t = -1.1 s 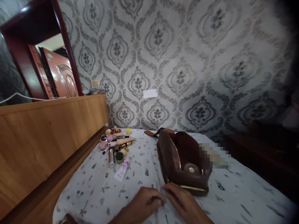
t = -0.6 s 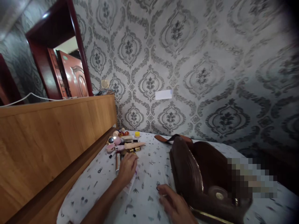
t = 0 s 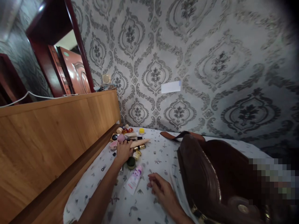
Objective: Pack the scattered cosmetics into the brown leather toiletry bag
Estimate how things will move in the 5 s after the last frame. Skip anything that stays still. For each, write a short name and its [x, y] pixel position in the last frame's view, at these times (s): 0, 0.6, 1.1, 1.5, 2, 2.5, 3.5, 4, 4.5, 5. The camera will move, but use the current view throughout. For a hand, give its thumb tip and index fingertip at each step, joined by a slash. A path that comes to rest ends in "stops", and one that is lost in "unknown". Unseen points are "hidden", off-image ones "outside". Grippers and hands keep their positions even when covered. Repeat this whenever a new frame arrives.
square gold compact with black center: [114, 137] [116, 136] [115, 136] [114, 136] [113, 136] [110, 139] [116, 134] [125, 135] [123, 137] [121, 140]
left hand: [132, 148]/[132, 142] [117, 139]/[115, 135] [117, 137]/[117, 134] [115, 139]/[114, 137] [113, 135]/[112, 134] [111, 136]/[111, 135] [114, 135]/[114, 133] [126, 131]/[125, 130] unknown

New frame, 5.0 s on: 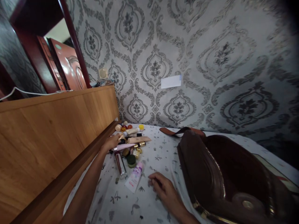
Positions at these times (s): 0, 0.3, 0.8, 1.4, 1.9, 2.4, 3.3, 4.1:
square gold compact with black center: [121, 137] [120, 132] [143, 148] [151, 157] [153, 158] [153, 158] [158, 165] [158, 162]
left hand: [120, 134]/[119, 134] [122, 137]/[120, 134] [140, 146]/[139, 145] [150, 156]/[148, 152] [149, 157]/[149, 151] [150, 157]/[149, 152] [154, 168]/[156, 160] [149, 158]/[148, 149]
right hand: [152, 180]/[148, 180] [152, 180]/[149, 181] [157, 171]/[153, 167] [162, 168]/[158, 159] [161, 168]/[158, 160] [162, 168]/[158, 160] [169, 165]/[159, 162] [166, 167]/[164, 157]

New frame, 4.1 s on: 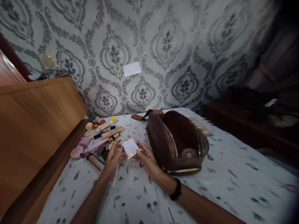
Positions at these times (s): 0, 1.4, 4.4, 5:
square gold compact with black center: [130, 147] [218, 140] hidden hidden
left hand: [122, 147]/[121, 139] [157, 137]/[152, 120] [170, 150]/[178, 142] [170, 149]/[179, 142]
right hand: [137, 149]/[135, 141] [209, 147]/[181, 133] unknown

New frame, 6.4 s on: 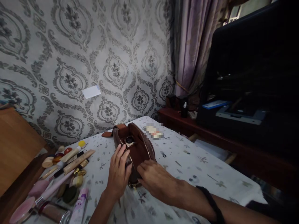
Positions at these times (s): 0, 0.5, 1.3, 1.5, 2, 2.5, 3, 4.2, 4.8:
round pink blush compact: [23, 210] [23, 210] [23, 210] [23, 210] [23, 210] [23, 210] [23, 210] [19, 211] [29, 203]
left hand: [128, 162]/[129, 150] [121, 170]/[120, 155] [105, 179]/[105, 167] [105, 181]/[106, 168] [95, 181]/[100, 177] [85, 182]/[82, 172] [79, 174]/[73, 167] [39, 196]/[48, 187] [22, 214]/[25, 200]
right hand: [138, 178]/[139, 175] [135, 170]/[130, 165] [132, 175]/[122, 166] [120, 194]/[106, 193] [103, 194]/[99, 199] [106, 198]/[100, 205] [105, 199]/[100, 206] [104, 201]/[99, 208] [101, 203]/[98, 209]

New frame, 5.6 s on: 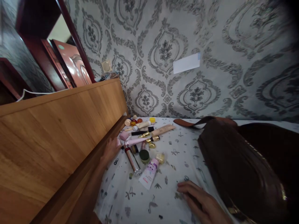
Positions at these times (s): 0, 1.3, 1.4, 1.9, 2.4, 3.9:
round pink blush compact: [118, 142] [172, 163] [181, 169] [177, 172] [178, 173] [185, 181]
left hand: [122, 144]/[119, 139] [162, 149]/[178, 157] [166, 153]/[184, 162] [165, 157]/[182, 164] [166, 156]/[182, 163] [194, 195]/[182, 166]
right hand: [183, 194]/[177, 193] [186, 192]/[186, 169] [188, 191]/[189, 167] [188, 187]/[188, 169] [190, 187]/[187, 169] [203, 181]/[191, 178]

